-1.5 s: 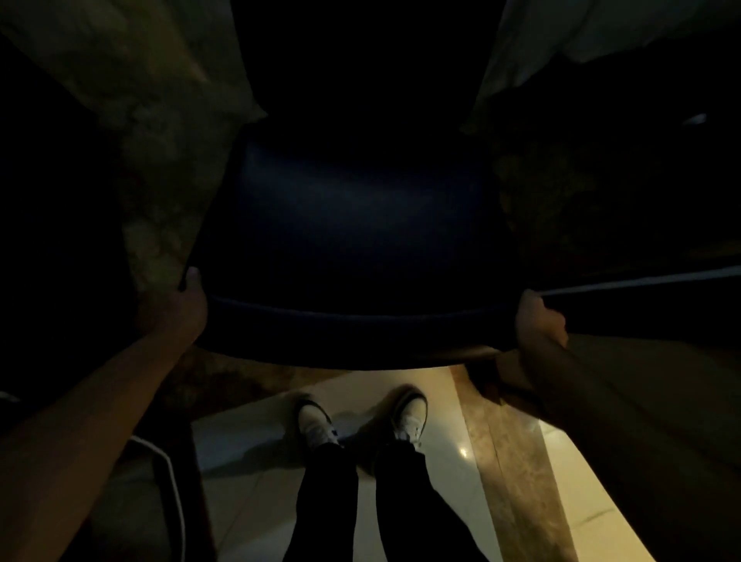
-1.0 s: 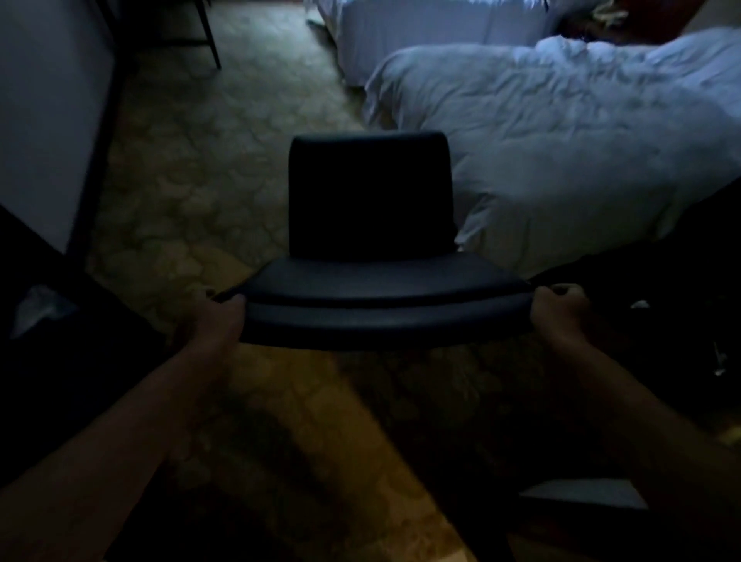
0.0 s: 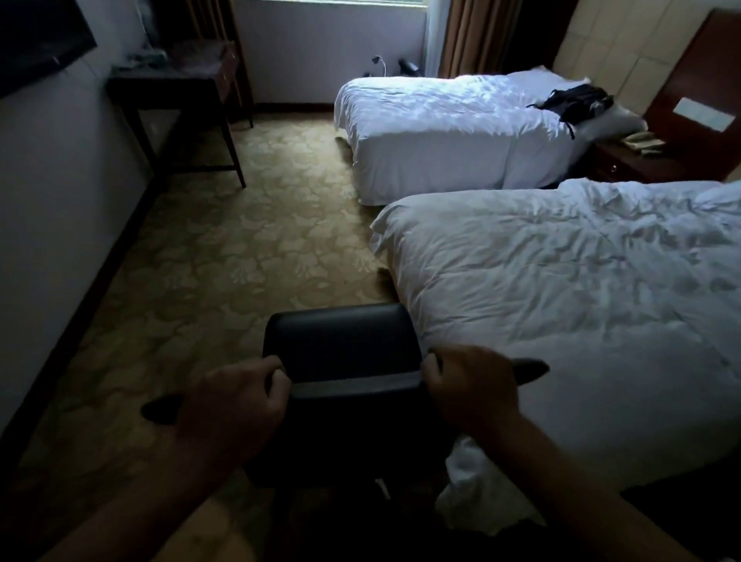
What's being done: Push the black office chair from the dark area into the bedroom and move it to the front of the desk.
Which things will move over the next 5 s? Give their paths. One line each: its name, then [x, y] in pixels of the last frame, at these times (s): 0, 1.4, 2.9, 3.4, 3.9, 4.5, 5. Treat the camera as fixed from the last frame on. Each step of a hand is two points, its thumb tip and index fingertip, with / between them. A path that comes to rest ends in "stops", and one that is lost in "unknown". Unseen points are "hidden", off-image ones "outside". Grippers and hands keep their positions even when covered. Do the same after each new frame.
black office chair: [347, 400] [313, 157] [295, 59] [306, 48] [304, 44] [312, 27] [314, 25]
left hand: [275, 370]/[273, 385] [288, 132]/[282, 145] [281, 49]/[278, 57] [301, 33]/[299, 45] [327, 25]/[321, 34] [324, 22]/[325, 30] [319, 21]/[323, 24]
right hand: [443, 351]/[452, 374] [353, 124]/[359, 138] [317, 43]/[322, 53] [330, 31]/[333, 38] [322, 29]/[324, 33] [316, 26]/[321, 30] [316, 25]/[321, 29]

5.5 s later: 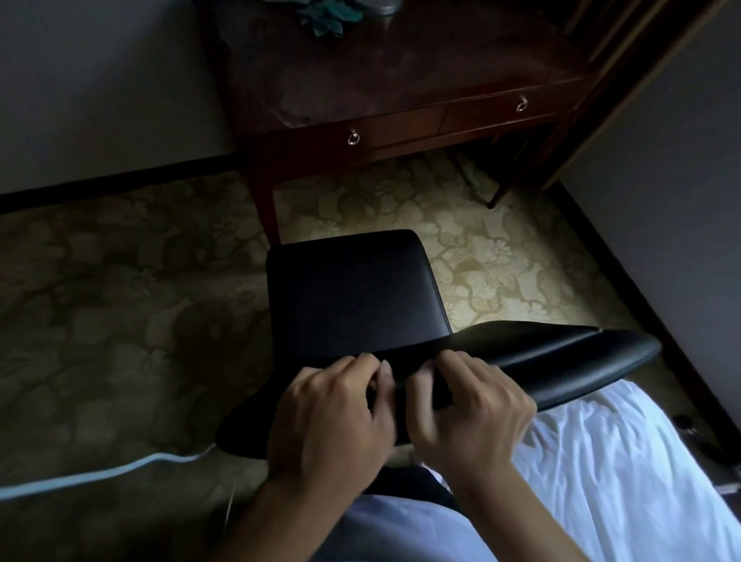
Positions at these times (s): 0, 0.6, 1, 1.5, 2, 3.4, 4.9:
black office chair: [376, 330] [409, 209] [442, 179] [519, 188] [610, 159] [447, 28] [476, 41]
left hand: [385, 369]/[372, 401] [396, 190]/[386, 215] [378, 179]/[348, 182] [453, 193]/[437, 211] [550, 188]/[542, 207] [369, 8]/[371, 39] [408, 19]/[408, 23]
right hand: [436, 359]/[448, 397] [426, 197]/[436, 215] [464, 164]/[477, 181] [544, 190]/[553, 202] [609, 144]/[608, 162] [449, 8]/[457, 28] [467, 16]/[461, 41]

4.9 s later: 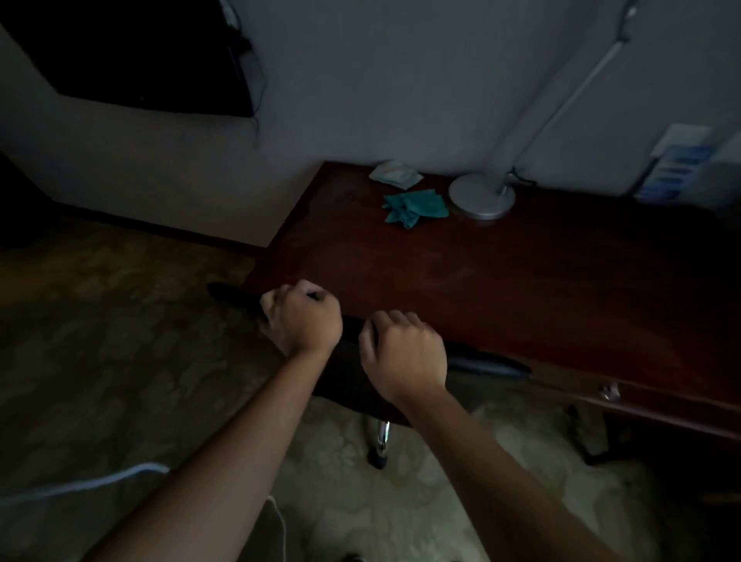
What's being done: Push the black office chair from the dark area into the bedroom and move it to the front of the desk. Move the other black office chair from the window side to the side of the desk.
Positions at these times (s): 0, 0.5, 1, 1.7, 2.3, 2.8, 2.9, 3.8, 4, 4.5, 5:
black office chair: [347, 365] [369, 421] hidden hidden hidden hidden hidden hidden hidden hidden hidden
left hand: [316, 294]/[327, 293] [538, 491]/[580, 494] unknown
right hand: [367, 325]/[375, 340] [636, 532]/[627, 495] unknown

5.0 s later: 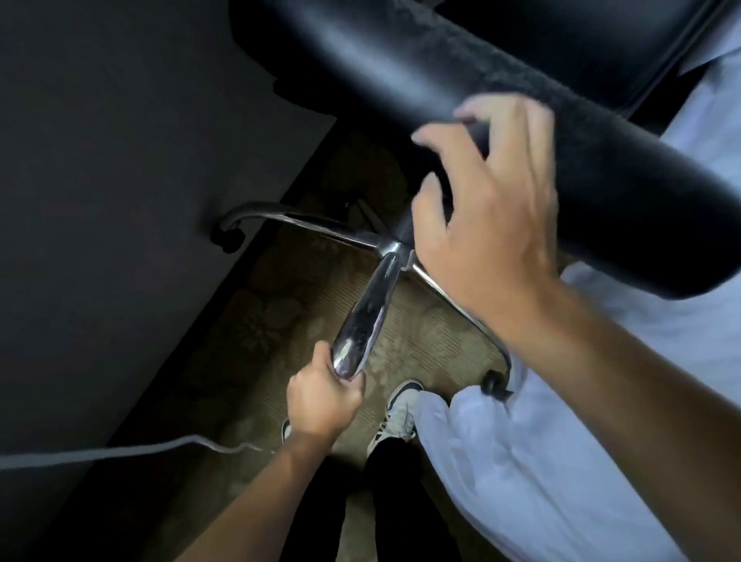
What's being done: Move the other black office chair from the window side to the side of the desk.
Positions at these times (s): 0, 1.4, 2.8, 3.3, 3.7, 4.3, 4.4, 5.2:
black office chair with scuffed seat: [486, 127] [374, 419] hidden hidden hidden hidden hidden hidden
left hand: [359, 371]/[336, 361] outside unknown
right hand: [444, 174]/[437, 138] [267, 531]/[250, 449] unknown

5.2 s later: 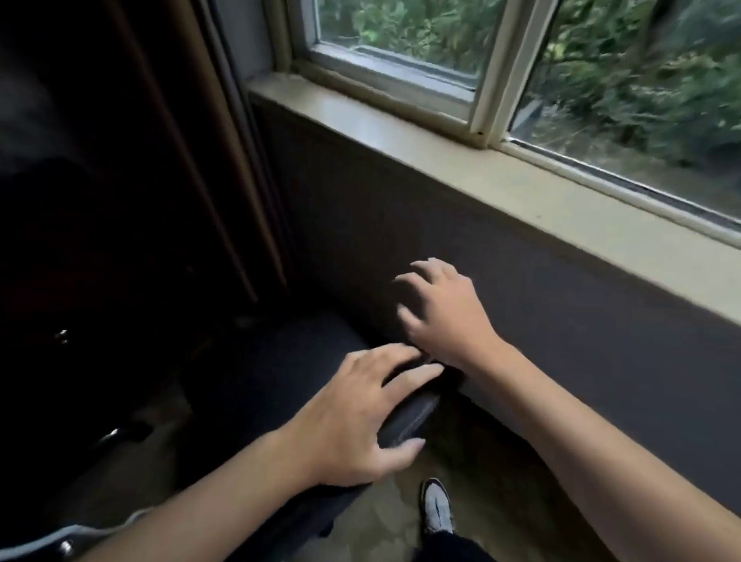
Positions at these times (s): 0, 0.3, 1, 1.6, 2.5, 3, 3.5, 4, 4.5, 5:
black office chair with scuffed seat: [307, 400] [370, 416] [437, 452] [455, 388] [328, 393] [217, 479] [122, 547] outside outside [91, 553]
left hand: [423, 440]/[434, 362] [441, 446]/[402, 366] [471, 373]/[418, 346] [442, 311]/[407, 304] [297, 403]/[286, 420] [155, 533]/[144, 533] outside outside outside outside
right hand: [402, 304]/[398, 282] [391, 351]/[382, 339] [446, 318]/[444, 326] [436, 262]/[458, 268] [298, 298]/[309, 303] [230, 386]/[257, 386] [157, 443]/[161, 437] [212, 494]/[199, 478] [175, 538]/[210, 531] [153, 457]/[168, 450]

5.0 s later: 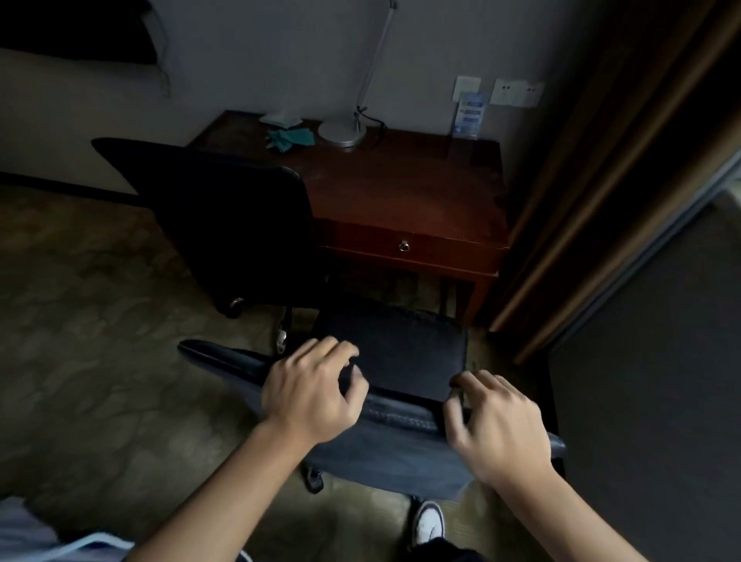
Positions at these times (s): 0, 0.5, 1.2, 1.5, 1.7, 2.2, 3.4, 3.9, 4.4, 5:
black office chair with scuffed seat: [388, 406] [381, 364] [393, 289] [431, 258] [428, 253] [427, 217] [402, 225] [390, 202] [406, 206] [392, 191]
left hand: [353, 368]/[355, 360] [364, 325]/[359, 322] [370, 239]/[365, 248] [415, 213]/[410, 220] [398, 223]/[396, 230] [394, 175]/[394, 184] [368, 189]/[367, 202] [373, 160]/[372, 173] [398, 174]/[392, 187] [372, 146]/[369, 161]
right hand: [453, 399]/[456, 402] [453, 344]/[453, 354] [417, 257]/[429, 270] [464, 214]/[473, 227] [446, 230]/[455, 240] [447, 178]/[453, 193] [455, 206]/[458, 219] [456, 175]/[457, 189] [474, 172]/[475, 188] [431, 165]/[431, 180]

